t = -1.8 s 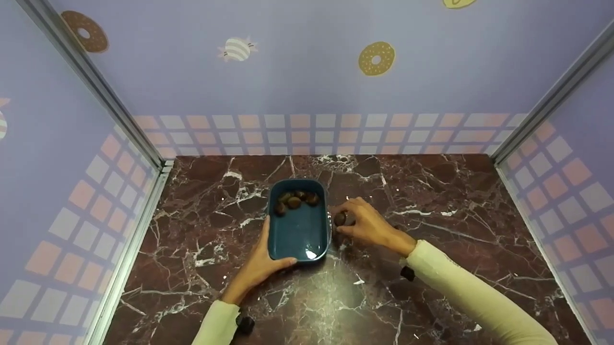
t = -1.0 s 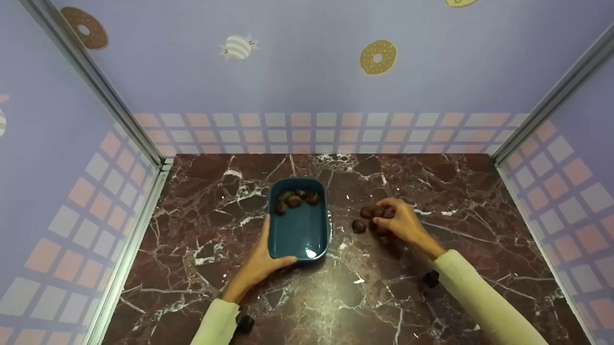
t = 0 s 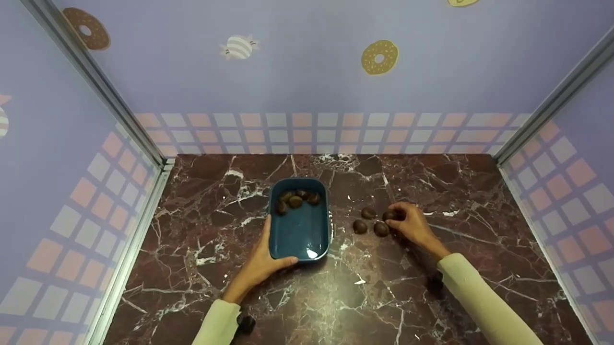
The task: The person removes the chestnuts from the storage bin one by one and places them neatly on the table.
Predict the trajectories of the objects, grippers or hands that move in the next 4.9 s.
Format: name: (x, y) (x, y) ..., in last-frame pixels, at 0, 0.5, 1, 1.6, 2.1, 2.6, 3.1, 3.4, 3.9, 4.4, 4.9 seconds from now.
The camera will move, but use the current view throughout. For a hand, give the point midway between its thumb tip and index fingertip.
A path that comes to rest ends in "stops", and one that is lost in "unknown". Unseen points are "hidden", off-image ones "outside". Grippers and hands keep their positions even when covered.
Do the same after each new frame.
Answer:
brown chestnut: (282, 208) (282, 208) (282, 208) (282, 208) (282, 208) (282, 208) (282, 208) (283, 206) (284, 218) (285, 225) (298, 225)
right hand: (385, 211) (386, 212) (381, 204) (348, 199) (319, 198) (291, 203) (281, 204) (277, 205) (279, 220) (280, 226) (289, 226)

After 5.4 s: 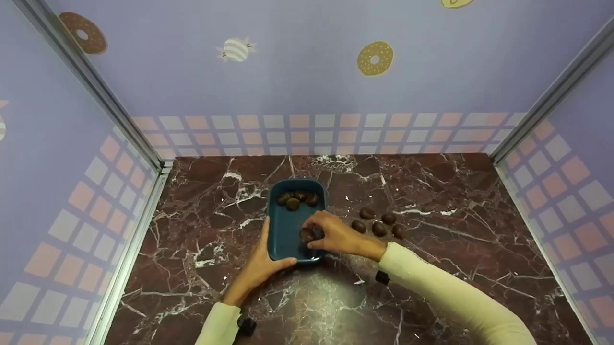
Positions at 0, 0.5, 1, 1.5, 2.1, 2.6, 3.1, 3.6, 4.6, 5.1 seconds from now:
brown chestnut: (313, 233) (325, 238) (341, 239) (358, 240) (369, 241) stops
right hand: (302, 232) (317, 237) (336, 238) (353, 239) (365, 239) (366, 241) (364, 238) (357, 221) (328, 201) (308, 198)

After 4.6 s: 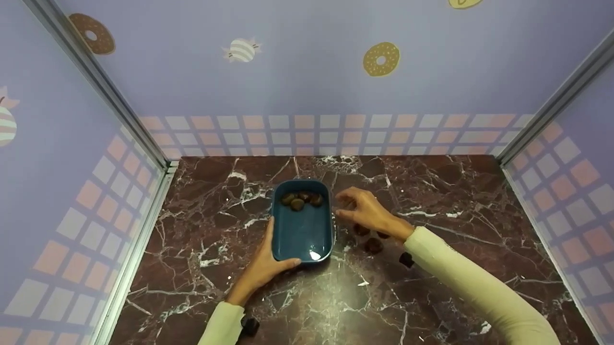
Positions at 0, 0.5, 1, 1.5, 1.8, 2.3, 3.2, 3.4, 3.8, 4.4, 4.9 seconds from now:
brown chestnut: (297, 204) (297, 204) (297, 204) (293, 212) (289, 220) (286, 229) (324, 216) (336, 215) (360, 216) (379, 226) (392, 235)
right hand: (332, 202) (313, 199) (297, 203) (291, 213) (284, 222) (282, 232) (319, 217) (330, 215) (356, 216) (375, 225) (388, 233)

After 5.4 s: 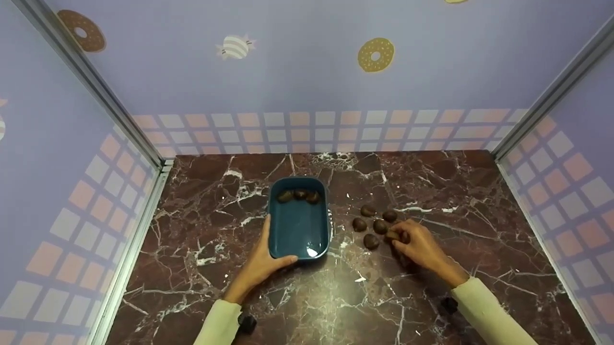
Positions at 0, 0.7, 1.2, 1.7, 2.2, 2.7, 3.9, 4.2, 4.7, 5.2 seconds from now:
right hand: (389, 233) (390, 238) (394, 236) (390, 239) (390, 239) (389, 240) (390, 233) (382, 224) (361, 207) (336, 201)

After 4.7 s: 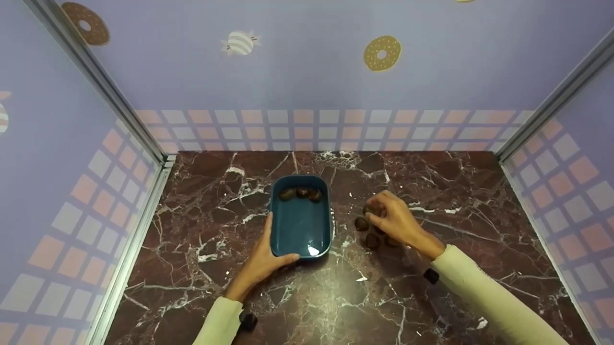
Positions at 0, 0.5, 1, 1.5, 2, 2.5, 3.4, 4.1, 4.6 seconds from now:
brown chestnut: (302, 192) (302, 192) (302, 192) (302, 192) (301, 192) (294, 200) (287, 224) (324, 212) (365, 209)
right hand: (364, 206) (339, 200) (315, 195) (300, 195) (297, 194) (291, 201) (282, 225) (321, 211) (361, 209)

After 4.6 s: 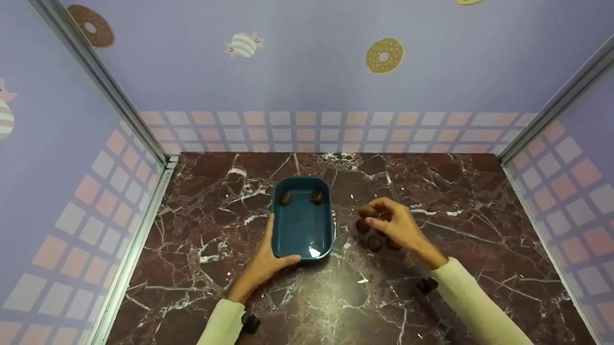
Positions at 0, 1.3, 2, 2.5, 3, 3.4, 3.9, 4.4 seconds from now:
brown chestnut: (366, 211) (393, 202) (392, 200) (386, 206) stops
right hand: (363, 211) (389, 200) (388, 196) (381, 203) (375, 196) (356, 197) (327, 200) (302, 201)

